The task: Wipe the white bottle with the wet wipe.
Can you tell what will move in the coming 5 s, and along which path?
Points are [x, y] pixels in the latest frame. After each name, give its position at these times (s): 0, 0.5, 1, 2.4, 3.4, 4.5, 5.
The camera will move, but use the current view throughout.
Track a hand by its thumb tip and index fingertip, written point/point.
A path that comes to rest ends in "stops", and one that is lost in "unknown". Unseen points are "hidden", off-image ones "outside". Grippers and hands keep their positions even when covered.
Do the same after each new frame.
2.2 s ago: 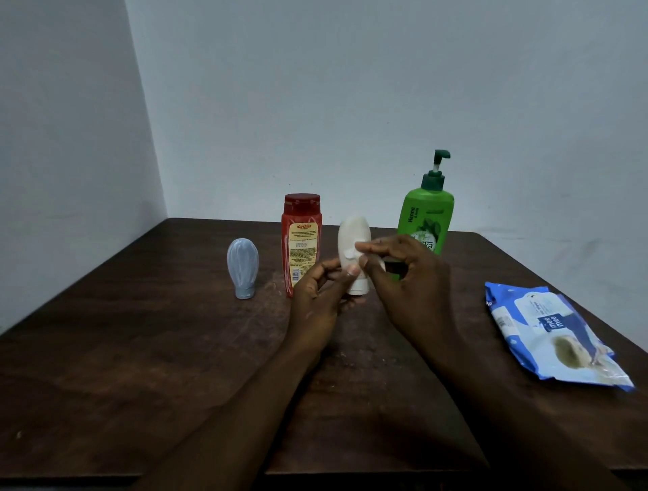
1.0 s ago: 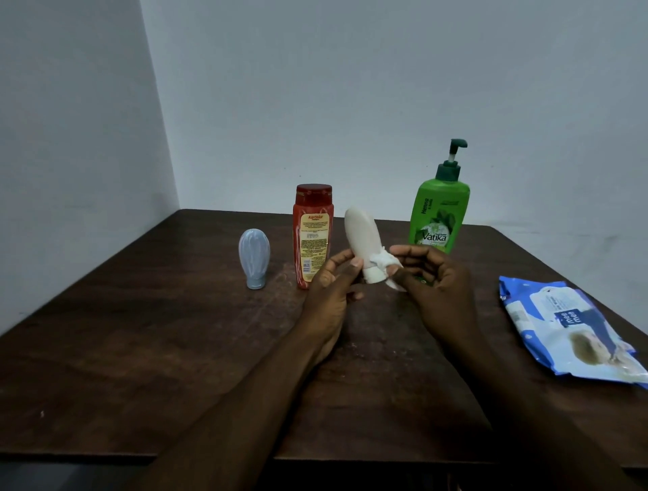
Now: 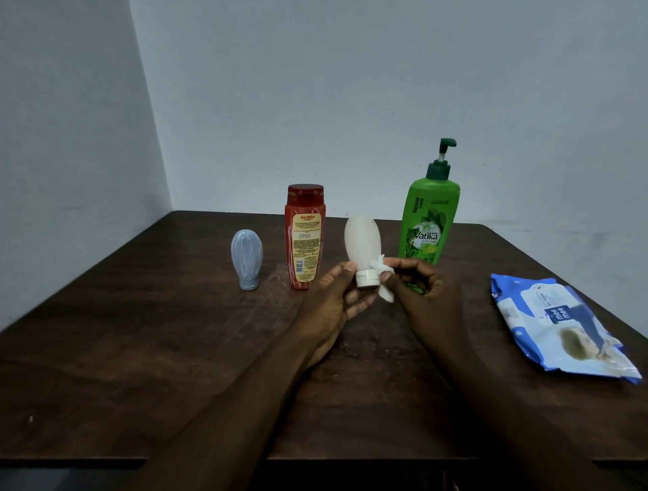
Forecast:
small white bottle: [363, 248] [359, 247] [362, 247] [344, 260] [358, 261] [363, 256] [358, 256]
crumpled white wet wipe: [384, 275] [361, 277] [383, 277] [372, 267] [377, 295] [369, 284] [376, 281]
left hand: [356, 266]/[369, 262] [358, 271]/[362, 258] [356, 274]/[364, 261] [356, 265]/[360, 261] [371, 288]/[357, 270] [359, 277]/[345, 260] [358, 275]/[334, 252]
right hand: [385, 274]/[385, 260] [376, 284]/[370, 269] [385, 276]/[385, 261] [383, 274]/[384, 259] [369, 297]/[373, 277] [366, 278]/[366, 275] [376, 281]/[374, 269]

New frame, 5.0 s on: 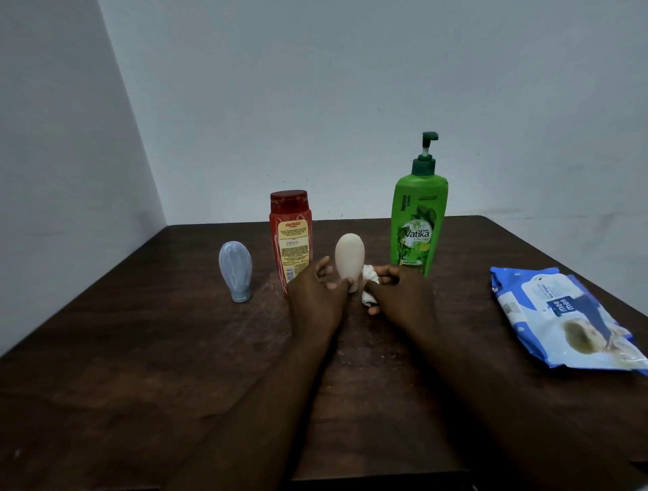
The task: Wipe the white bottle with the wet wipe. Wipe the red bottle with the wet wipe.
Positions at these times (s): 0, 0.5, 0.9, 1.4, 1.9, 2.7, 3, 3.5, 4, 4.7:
crumpled white wet wipe: [370, 283] [355, 274] [352, 275] [353, 257] [330, 259] [316, 240] [325, 291] [332, 328] [317, 288] [290, 236]
red bottle with yellow label: [292, 242] [292, 242] [294, 245] [310, 274] stops
left hand: [350, 279]/[324, 257] [294, 212]/[270, 192] [300, 204]/[290, 192] [306, 214]/[309, 231] [284, 224]/[313, 231] [285, 230]/[317, 234] [283, 229]/[319, 234] [283, 230]/[316, 236] [287, 229]/[317, 227] [284, 227]/[300, 209]
right hand: [369, 283]/[367, 271] [352, 276]/[356, 260] [349, 277]/[352, 258] [362, 255]/[355, 241] [338, 265]/[336, 246] [325, 245]/[319, 238] [334, 295]/[324, 284] [342, 333]/[327, 319] [324, 290]/[316, 277] [301, 235]/[292, 228]

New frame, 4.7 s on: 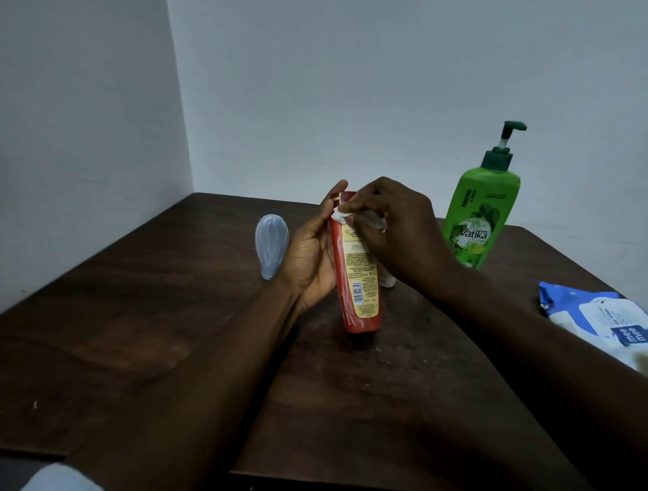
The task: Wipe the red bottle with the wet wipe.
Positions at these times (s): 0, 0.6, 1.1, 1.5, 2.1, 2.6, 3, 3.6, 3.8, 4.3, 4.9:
crumpled white wet wipe: [341, 216] [337, 270] [347, 324] [350, 330] [341, 262] [348, 226] [353, 309] [359, 326] [352, 286] [357, 217] [363, 286]
red bottle with yellow label: [355, 263] [353, 260] [353, 261] [356, 261] [357, 262] [360, 269] [358, 268] [360, 268] [362, 268] stops
left hand: [333, 206]/[352, 189] [329, 207]/[346, 190] [333, 208]/[351, 195] [331, 207]/[356, 195] [338, 208]/[352, 193] [342, 212]/[353, 193] [345, 212]/[356, 192] [352, 212]/[358, 192] [345, 203]/[358, 187] [354, 212]/[363, 189] [351, 215]/[361, 195]
right hand: [353, 216]/[344, 207] [351, 276]/[341, 261] [362, 334]/[349, 319] [362, 343]/[349, 327] [354, 265]/[345, 252] [358, 229]/[350, 216] [366, 313]/[353, 294] [371, 333]/[357, 310] [360, 287]/[352, 271] [355, 210]/[355, 200] [370, 292]/[362, 278]

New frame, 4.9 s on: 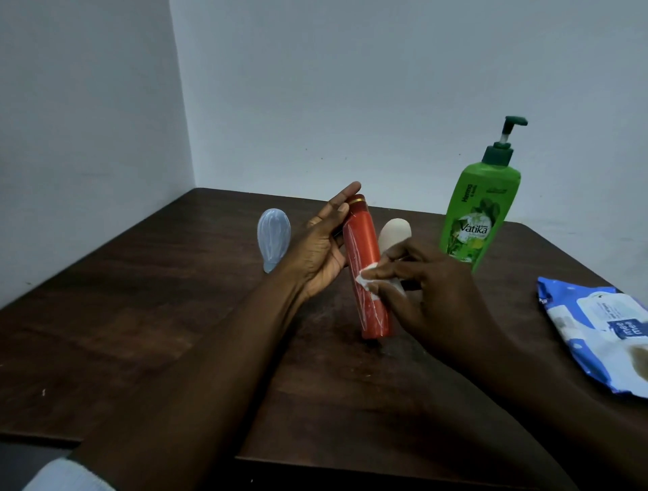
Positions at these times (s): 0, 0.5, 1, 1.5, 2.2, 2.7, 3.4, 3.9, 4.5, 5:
crumpled white wet wipe: [366, 279] [382, 323] [378, 247] [368, 211] [375, 314] [365, 307] [357, 217] [358, 307] [357, 338] [343, 246]
left hand: [353, 209]/[363, 189] [355, 209]/[363, 203] [356, 208]/[366, 193] [353, 208]/[366, 199] [354, 212]/[364, 203] [348, 206]/[386, 217] [348, 208]/[366, 190] [354, 208]/[370, 191] [349, 202]/[383, 213] [353, 202]/[374, 207]
right hand: [372, 284]/[364, 271] [390, 340]/[381, 316] [381, 245]/[380, 234] [383, 213]/[370, 201] [397, 328]/[375, 311] [380, 314]/[367, 294] [367, 212]/[359, 203] [378, 311]/[357, 294] [375, 338]/[348, 329] [356, 242]/[344, 233]

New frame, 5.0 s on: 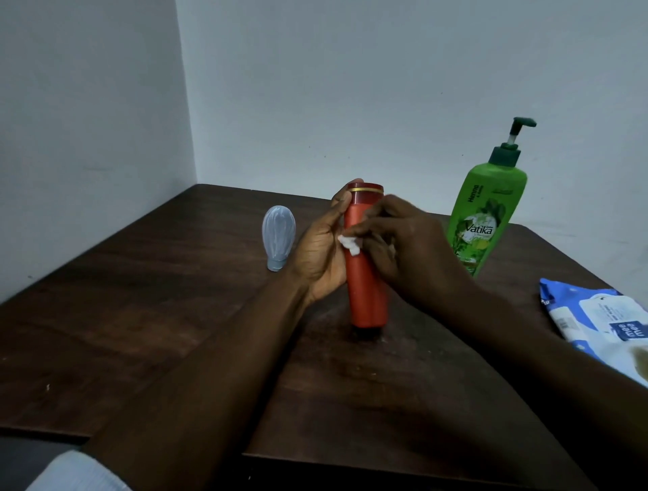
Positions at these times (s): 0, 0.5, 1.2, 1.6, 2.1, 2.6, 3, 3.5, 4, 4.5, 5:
crumpled white wet wipe: [349, 244] [344, 247] [355, 319] [353, 260] [372, 219] [374, 309] [339, 308] [379, 217] [351, 218] [355, 221] [394, 224]
left hand: [360, 200]/[380, 206] [355, 200]/[365, 201] [353, 199]/[371, 202] [352, 199]/[372, 206] [349, 201]/[372, 201] [349, 199]/[369, 205] [347, 201]/[372, 201] [341, 203]/[375, 196] [349, 206]/[363, 200] [346, 209]/[361, 197] [347, 202]/[364, 189]
right hand: [363, 241]/[350, 231] [354, 243]/[345, 235] [370, 325]/[354, 320] [369, 259]/[354, 249] [385, 217]/[376, 208] [387, 311]/[374, 299] [348, 316]/[334, 305] [389, 216]/[384, 207] [365, 214]/[357, 204] [369, 216]/[361, 205] [394, 215]/[390, 205]

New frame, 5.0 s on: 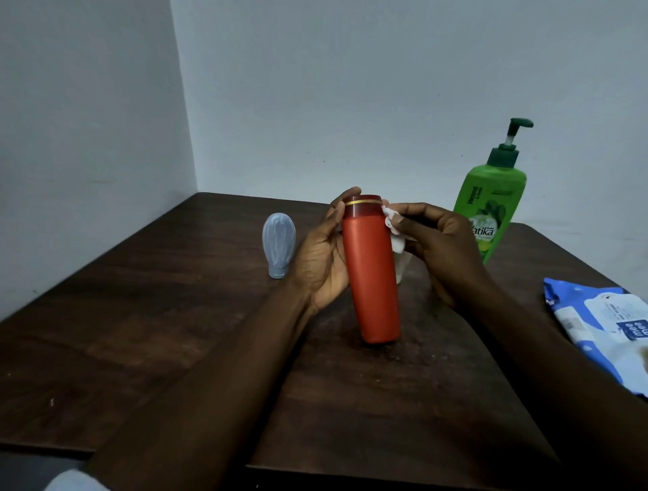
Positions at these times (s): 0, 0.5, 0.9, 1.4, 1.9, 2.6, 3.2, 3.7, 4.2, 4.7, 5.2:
crumpled white wet wipe: [394, 229] [338, 244] [364, 304] [382, 331] [368, 233] [394, 317] [414, 248] [384, 253] [401, 243] [381, 268] [395, 274]
red bottle with yellow label: [371, 269] [366, 280] [367, 264] [370, 263] [369, 271] [363, 269] [367, 248] [358, 243] [362, 246] [363, 245] [362, 251]
left hand: [346, 208]/[362, 195] [343, 212]/[358, 200] [348, 209]/[359, 199] [356, 208]/[364, 218] [356, 214]/[359, 218] [344, 217]/[346, 226] [348, 224]/[352, 224] [338, 229]/[351, 232] [344, 229]/[352, 232] [340, 226]/[349, 228] [347, 223]/[343, 223]
right hand: [393, 219]/[389, 210] [351, 249]/[339, 238] [368, 335]/[351, 322] [395, 334]/[381, 320] [372, 231]/[370, 220] [399, 326]/[393, 312] [417, 252]/[422, 235] [392, 276]/[387, 260] [413, 258]/[413, 237] [397, 286]/[390, 273] [398, 292]/[394, 272]

